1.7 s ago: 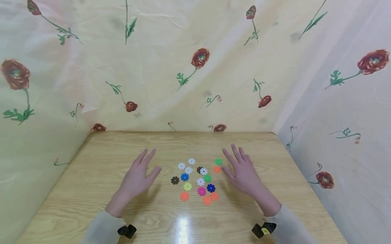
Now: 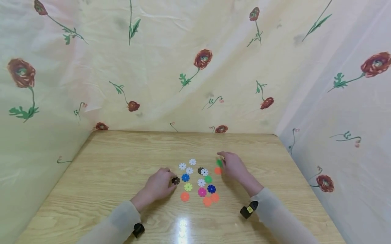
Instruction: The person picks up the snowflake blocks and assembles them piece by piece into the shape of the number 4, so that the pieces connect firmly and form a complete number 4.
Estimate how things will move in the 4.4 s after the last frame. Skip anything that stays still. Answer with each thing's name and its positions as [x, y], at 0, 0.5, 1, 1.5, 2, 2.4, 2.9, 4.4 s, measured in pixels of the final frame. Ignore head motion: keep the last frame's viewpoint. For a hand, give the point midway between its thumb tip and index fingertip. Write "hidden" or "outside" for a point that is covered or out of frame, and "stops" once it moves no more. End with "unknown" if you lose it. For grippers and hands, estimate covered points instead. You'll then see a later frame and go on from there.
brown snowflake block: [176, 181] [174, 183] [174, 183] [177, 178] [175, 162] [177, 153] [183, 150] [189, 151]
green snowflake block: [220, 163] [220, 163] [220, 163] [221, 162] [225, 156] [217, 151] [210, 149] [193, 151]
left hand: [182, 183] [179, 184] [181, 184] [184, 178] [181, 161] [182, 153] [188, 149] [196, 150]
right hand: [226, 158] [225, 165] [225, 164] [227, 164] [228, 157] [221, 151] [214, 151] [203, 154]

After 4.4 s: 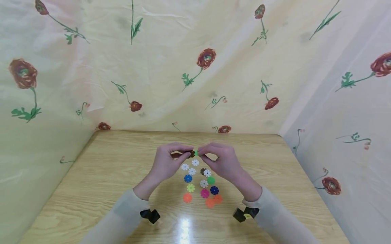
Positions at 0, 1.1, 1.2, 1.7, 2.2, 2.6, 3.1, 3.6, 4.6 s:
right hand: [206, 155] [209, 156] [208, 156] [209, 154] [216, 151] [220, 150] [220, 156] [215, 168] [213, 182]

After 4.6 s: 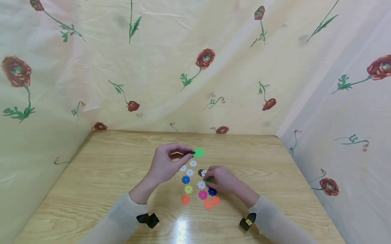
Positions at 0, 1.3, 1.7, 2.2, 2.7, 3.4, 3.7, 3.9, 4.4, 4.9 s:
green snowflake block: [210, 180] [213, 167] [217, 152] [215, 149] [210, 152] [209, 153] [208, 153] [208, 154] [208, 153] [211, 149]
right hand: [211, 183] [218, 168] [223, 153] [222, 150] [217, 152] [216, 155] [216, 155] [216, 156] [218, 156] [218, 150]

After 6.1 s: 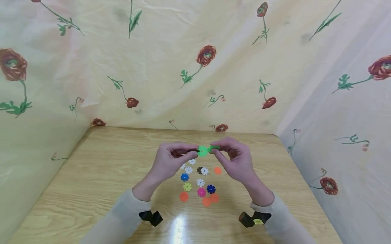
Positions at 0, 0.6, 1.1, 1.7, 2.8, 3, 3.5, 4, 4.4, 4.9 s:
right hand: [218, 149] [217, 150] [218, 154] [217, 154] [227, 154] [227, 156] [227, 161] [227, 163] [226, 165] [225, 170]

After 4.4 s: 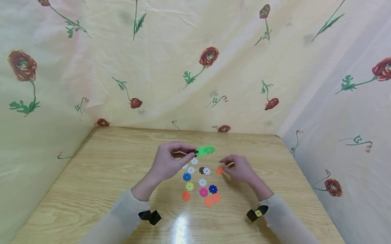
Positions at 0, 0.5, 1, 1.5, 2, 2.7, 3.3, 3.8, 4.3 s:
orange snowflake block: [220, 171] [220, 171] [220, 171] [222, 171] [224, 164] [224, 153] [225, 149] [223, 149] [220, 150]
right hand: [228, 166] [227, 170] [227, 171] [228, 172] [230, 165] [231, 155] [234, 151] [232, 151] [229, 153]

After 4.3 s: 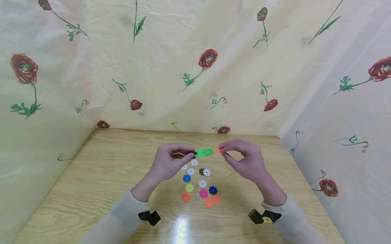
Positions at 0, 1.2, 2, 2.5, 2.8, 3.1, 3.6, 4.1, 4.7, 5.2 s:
brown snowflake block: [195, 155] [195, 154] [196, 158] [193, 152] [191, 152] [190, 153] [189, 153] [190, 154] [185, 154] [178, 151]
green snowflake block: [200, 154] [201, 154] [202, 157] [201, 154] [198, 153] [196, 154] [195, 155] [199, 155] [193, 155] [185, 153]
green snowflake block: [208, 152] [208, 153] [210, 157] [209, 152] [207, 153] [205, 152] [203, 153] [207, 154] [201, 152] [192, 151]
orange snowflake block: [219, 150] [217, 153] [218, 158] [217, 153] [215, 154] [213, 155] [211, 156] [214, 154] [210, 151] [201, 150]
left hand: [201, 154] [201, 154] [202, 156] [206, 152] [213, 156] [213, 154] [212, 155] [213, 155] [205, 154] [197, 153]
right hand: [228, 154] [227, 157] [228, 161] [227, 157] [224, 158] [223, 159] [222, 160] [223, 157] [224, 153] [221, 169]

